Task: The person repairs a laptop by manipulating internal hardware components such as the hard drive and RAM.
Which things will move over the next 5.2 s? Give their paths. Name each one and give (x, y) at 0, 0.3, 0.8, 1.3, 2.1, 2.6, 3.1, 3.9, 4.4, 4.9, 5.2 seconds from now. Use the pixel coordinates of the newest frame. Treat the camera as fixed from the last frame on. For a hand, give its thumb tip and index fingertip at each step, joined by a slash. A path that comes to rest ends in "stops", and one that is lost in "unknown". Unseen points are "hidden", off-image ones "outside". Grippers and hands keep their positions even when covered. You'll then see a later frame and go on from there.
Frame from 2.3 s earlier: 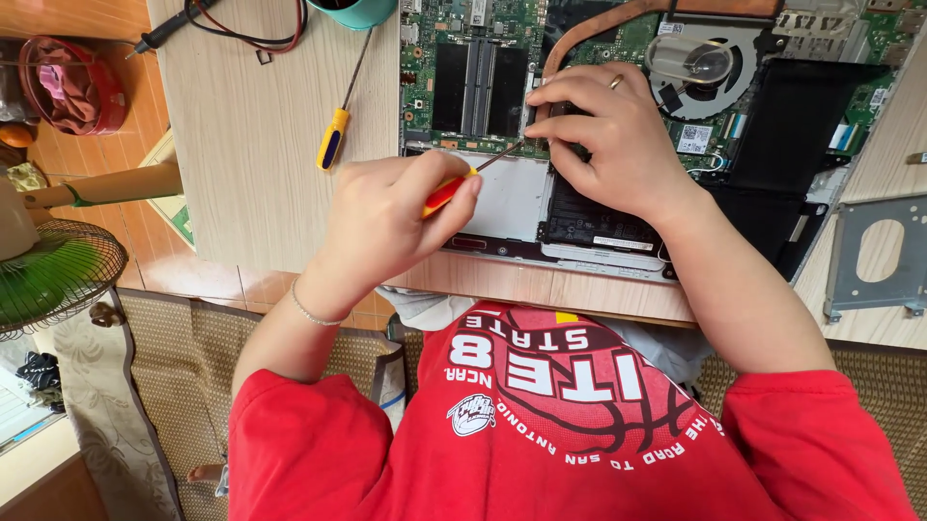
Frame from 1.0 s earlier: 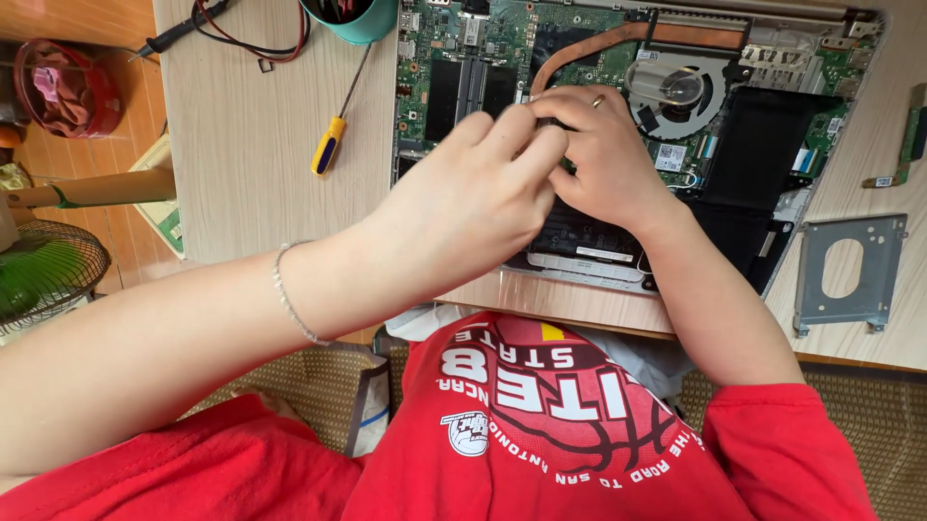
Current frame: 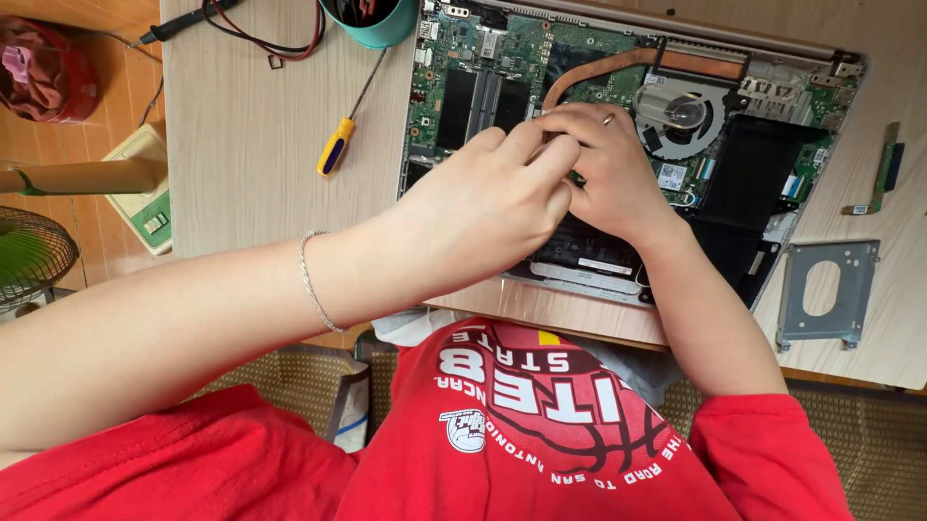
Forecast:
left hand: (537, 203)/(534, 184) (501, 184)/(494, 167) (535, 215)/(531, 197) (528, 216)/(526, 199) (515, 187)/(508, 174) (517, 200)/(534, 187) (528, 204)/(520, 188) (520, 223)/(531, 206) (507, 186)/(502, 183) (526, 224)/(521, 209) (552, 185)/(577, 159)
right hand: (543, 172)/(537, 149) (543, 170)/(537, 156) (548, 174)/(532, 149) (550, 177)/(538, 158) (547, 174)/(536, 152) (547, 177)/(541, 163) (542, 178)/(534, 146) (540, 175)/(529, 155) (538, 174)/(527, 153) (531, 176)/(526, 140) (524, 164)/(531, 131)

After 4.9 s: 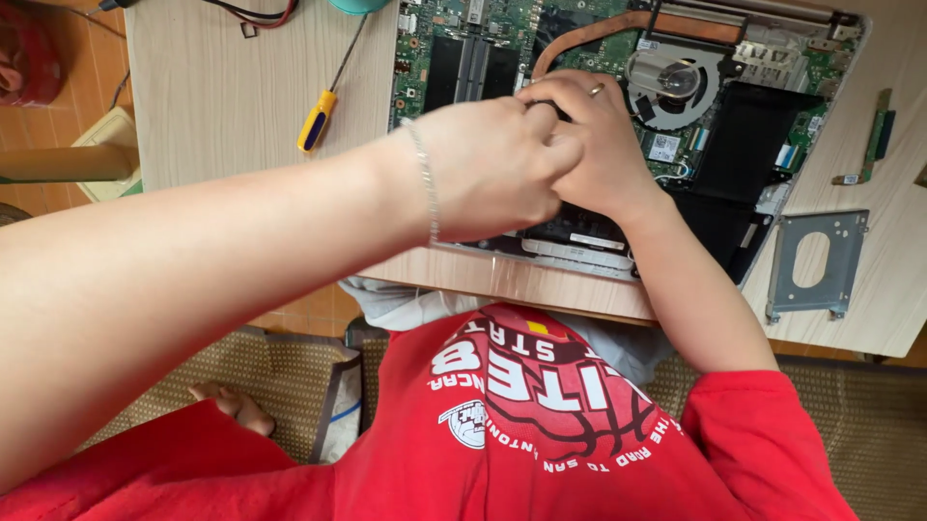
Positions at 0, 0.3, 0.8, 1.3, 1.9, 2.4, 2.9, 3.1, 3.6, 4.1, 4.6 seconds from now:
red and yellow screwdriver: hidden hidden hidden outside (453, 10) (456, 18) (458, 25) (459, 20) (459, 20) (454, 20) outside
left hand: (521, 203)/(516, 189) (548, 161)/(574, 134) (515, 181)/(509, 182) (335, 8)/outside (466, 19)/outside (470, 26)/outside (472, 34)/outside (473, 30)/outside (472, 32)/outside (470, 27)/outside outside
right hand: (525, 156)/(520, 118) (518, 144)/(525, 108) (523, 156)/(533, 132) (521, 152)/(512, 142) (522, 275)/(537, 210) (537, 261)/(543, 204) (725, 63)/(703, 16) (725, 62)/(699, 20) (726, 60)/(700, 23) (742, 58)/(716, 21) (638, 93)/(680, 32)

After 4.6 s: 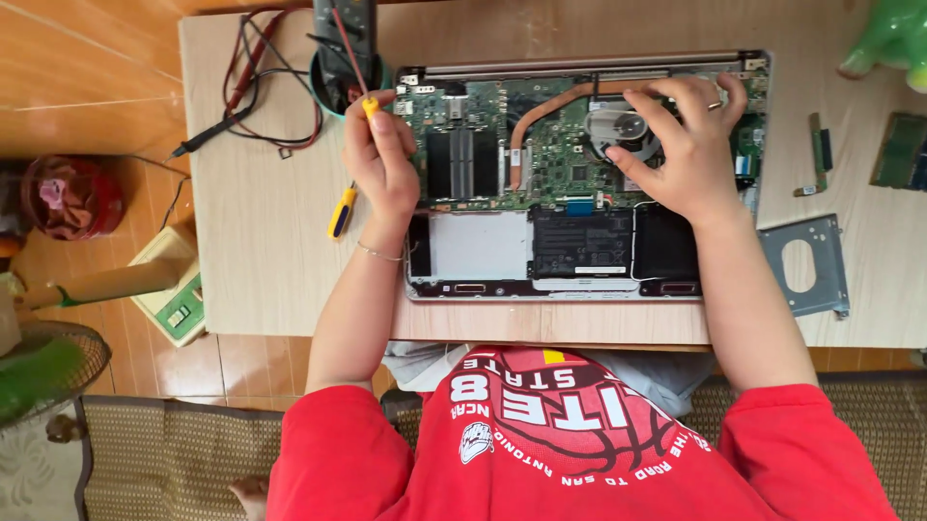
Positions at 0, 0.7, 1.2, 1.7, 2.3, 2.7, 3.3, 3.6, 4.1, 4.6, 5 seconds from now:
red and yellow screwdriver: (371, 109) (377, 107) (372, 100) (378, 97) (385, 95) (386, 90) (389, 86) (394, 85) (362, 70) (468, 243) (484, 254)
metal hard drive bracket: (804, 266) (804, 266) (804, 266) (811, 250) (805, 253) (827, 244) (822, 243) (809, 248) stops
narrow green connector board with ribbon cable: (818, 155) (818, 155) (818, 155) (818, 155) (818, 155) (818, 155) (818, 155) (818, 155) (856, 139) (557, 235) (526, 236)
left hand: (379, 114)/(390, 95) (389, 113)/(397, 98) (383, 104)/(390, 94) (390, 100)/(396, 94) (397, 97)/(401, 93) (398, 93)/(403, 91) (401, 88)/(406, 88) (406, 89)/(410, 86) (368, 77)/(386, 63) (507, 223)/(509, 211) (520, 250)/(516, 231)
right hand: (611, 153)/(632, 103) (722, 190)/(754, 158) (781, 276)/(882, 233) (760, 279)/(853, 237) (765, 284)/(855, 243) (779, 281)/(883, 234) (771, 266)/(874, 227) (813, 192)/(840, 172) (840, 174)/(863, 152) (578, 240)/(572, 218) (544, 237)/(526, 215)

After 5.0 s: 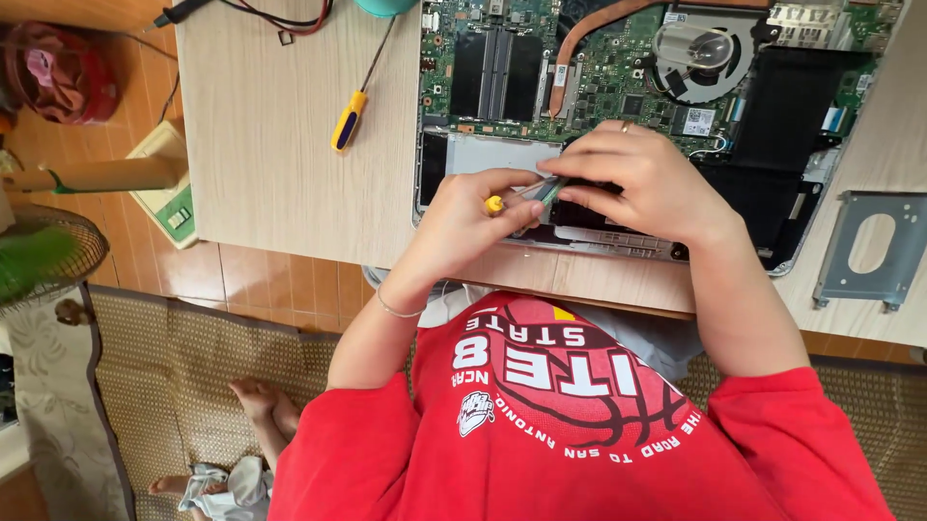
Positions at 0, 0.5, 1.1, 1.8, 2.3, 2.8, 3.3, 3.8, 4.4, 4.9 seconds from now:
red and yellow screwdriver: (495, 205) (510, 188) (521, 179) (523, 175) (520, 174) (520, 175) (516, 172) (498, 161) (385, 171) (384, 128)
narrow green connector board with ribbon cable: (546, 192) (553, 160) (553, 170) (553, 168) (554, 164) (554, 165) (552, 168) (549, 168) (575, 163) (575, 163)
left hand: (536, 206)/(535, 183) (541, 176)/(531, 186) (541, 176)/(531, 182) (550, 175)/(528, 181) (549, 180)/(529, 177) (551, 181)/(528, 179) (548, 184)/(524, 181) (530, 154)/(517, 153) (414, 155)/(412, 156) (376, 154)/(375, 131)
right hand: (566, 195)/(550, 168) (595, 139)/(598, 127) (586, 145)/(590, 134) (589, 147)/(591, 136) (592, 143)/(593, 134) (598, 141)/(595, 135) (605, 143)/(597, 131) (589, 143)/(590, 136) (759, 187)/(787, 156) (815, 298)/outside

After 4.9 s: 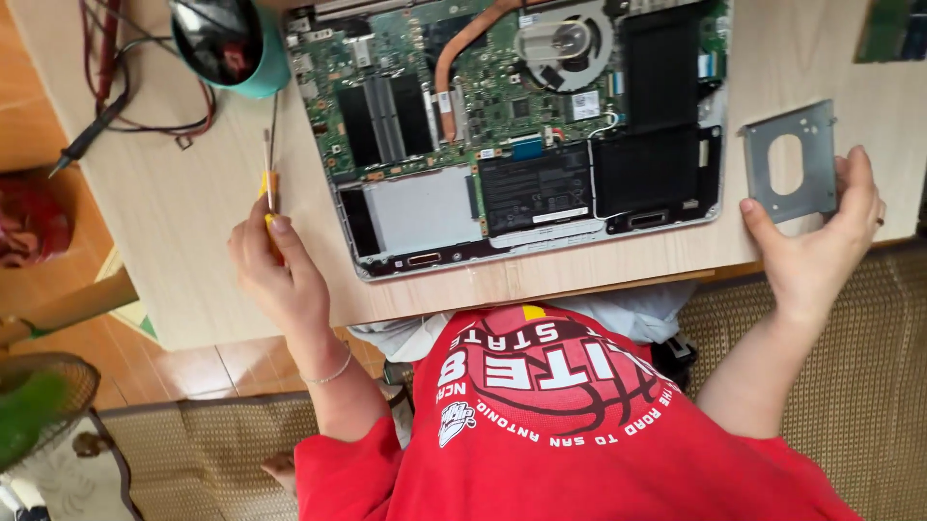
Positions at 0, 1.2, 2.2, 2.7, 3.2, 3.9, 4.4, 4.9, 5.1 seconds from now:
red and yellow screwdriver: (269, 195) (266, 222) stops
metal hard drive bracket: (791, 162) (431, 233) (407, 185) stops
left hand: (276, 219)/(269, 196) (382, 247)/(370, 229) (349, 192)/(342, 185) (349, 192)/(342, 185) (347, 192)/(340, 184) (350, 193)/(340, 184) (356, 194)/(341, 180) (358, 200)/(344, 184) (362, 201)/(349, 181)
right hand: (749, 222)/(851, 172) (472, 273)/(450, 204) (478, 227)/(477, 133) stops

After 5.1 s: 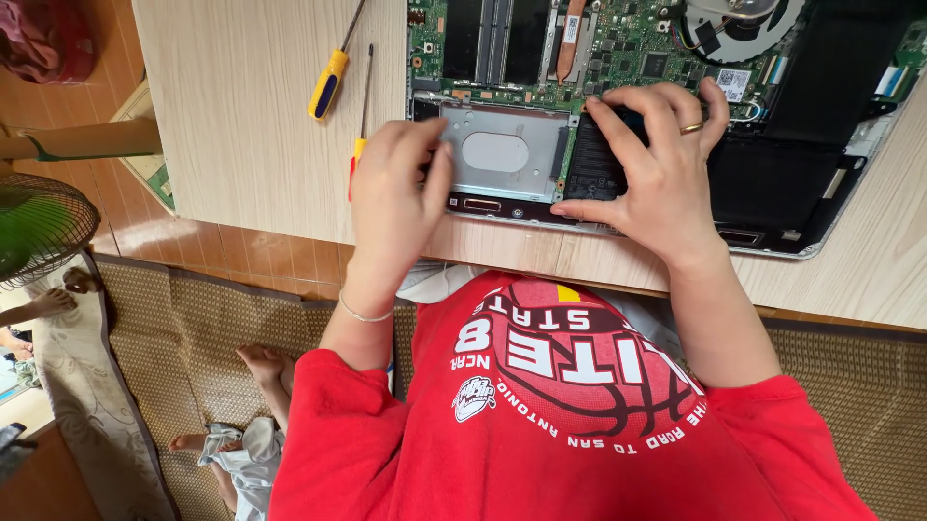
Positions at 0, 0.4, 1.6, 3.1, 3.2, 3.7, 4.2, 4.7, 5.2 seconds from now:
red and yellow screwdriver: (358, 151) (358, 151) (358, 151) (572, 11) (580, 22) (579, 74) (503, 22) outside outside
metal hard drive bracket: (501, 152) (522, 154) (503, 151) (530, 151) stops
small clear plastic cup: (734, 6) (734, 6) (734, 6) outside outside outside outside hidden hidden
left hand: (447, 151)/(441, 126) (493, 182)/(517, 142) (456, 157)/(456, 131) (564, 45)/(551, 7) (569, 53)/(561, 16) (574, 92)/(566, 58) (491, 30)/(475, 10) outside outside
right hand: (554, 212)/(597, 115) (554, 214)/(598, 109) (547, 214)/(584, 129) (732, 53)/(774, 4) (730, 53)/(774, 7) (765, 49)/(830, 2) outside outside unknown

